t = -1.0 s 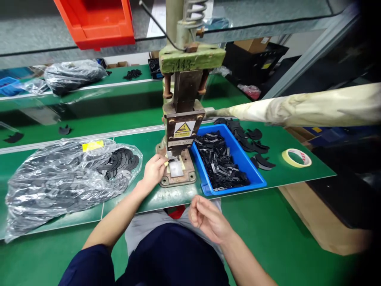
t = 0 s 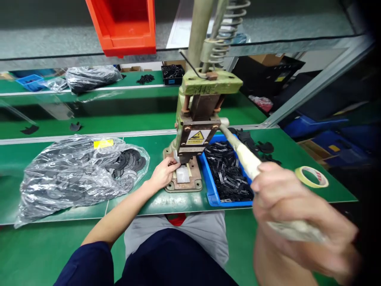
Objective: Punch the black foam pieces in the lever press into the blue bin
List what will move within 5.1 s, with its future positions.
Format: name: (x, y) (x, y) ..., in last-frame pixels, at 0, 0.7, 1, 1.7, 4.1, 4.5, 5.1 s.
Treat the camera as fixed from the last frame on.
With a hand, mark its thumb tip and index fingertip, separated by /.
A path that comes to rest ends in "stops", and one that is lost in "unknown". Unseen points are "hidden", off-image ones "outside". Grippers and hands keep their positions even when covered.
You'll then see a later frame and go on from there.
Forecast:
tape-wrapped press lever: (251, 164) (235, 166) (233, 164) (233, 165) hidden (234, 165) (234, 165)
curved black foam piece: hidden hidden hidden (133, 155) (171, 166) stops
left hand: (172, 167)/(181, 165) (140, 168)/(138, 165) (138, 166)/(138, 161) (140, 159)/(132, 156) (133, 171)/(132, 166) (132, 167)/(135, 160) (135, 157)/(130, 153)
right hand: (296, 237)/(265, 216) (245, 216)/(244, 220) (241, 215)/(242, 220) (240, 212)/(243, 219) unknown

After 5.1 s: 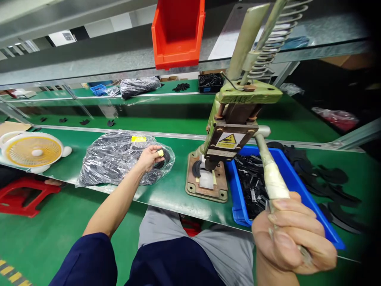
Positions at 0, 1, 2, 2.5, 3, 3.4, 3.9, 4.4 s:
tape-wrapped press lever: (273, 178) (280, 180) (282, 178) (283, 177) (289, 181) outside (339, 137) (339, 137)
curved black foam piece: (196, 168) (196, 168) (198, 171) (197, 173) (199, 173) (195, 174) (201, 196) (204, 224)
curved black foam piece: (159, 160) (186, 162) (202, 163) (199, 168) (199, 166) (195, 170) (199, 194) (198, 223)
left hand: (164, 152)/(161, 148) (192, 165)/(187, 157) (204, 168)/(203, 162) (199, 170)/(200, 167) (200, 170)/(198, 166) (199, 172)/(196, 167) (196, 194)/(205, 195) (190, 214)/(205, 224)

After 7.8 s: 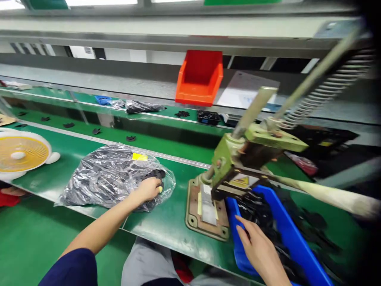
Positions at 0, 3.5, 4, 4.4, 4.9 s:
small black strip: hidden hidden hidden (268, 233) (240, 257)
left hand: (158, 188)/(159, 188) (154, 187)/(153, 187) (152, 186)/(152, 186) (153, 185)/(152, 186) (175, 210)/(176, 202)
right hand: (237, 224)/(234, 216) outside (252, 230)/(254, 224) (266, 230)/(268, 230) (246, 262)/(239, 257)

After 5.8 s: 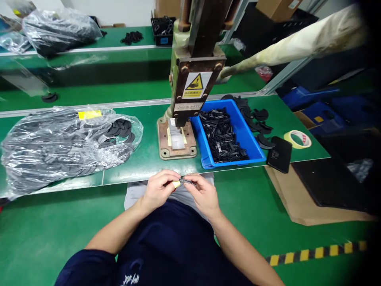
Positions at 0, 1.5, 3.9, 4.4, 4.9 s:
tape-wrapped press lever: (292, 49) (292, 49) hidden hidden (232, 123)
small black strip: (184, 181) (173, 175) hidden hidden hidden
curved black foam piece: hidden hidden (130, 143) (131, 143) (144, 130)
left hand: (178, 182)/(180, 183) (166, 172)/(172, 174) (132, 148)/(131, 145) (131, 146)/(132, 145) (146, 135)/(145, 135)
right hand: (185, 183)/(184, 180) (173, 169)/(174, 172) unknown

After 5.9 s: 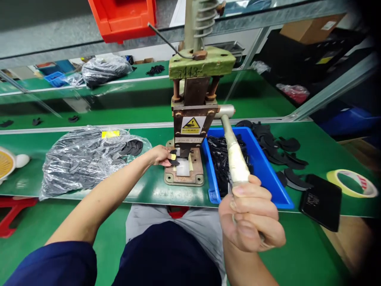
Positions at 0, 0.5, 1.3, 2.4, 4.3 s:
curved black foam piece: hidden hidden hidden (130, 143) (176, 156)

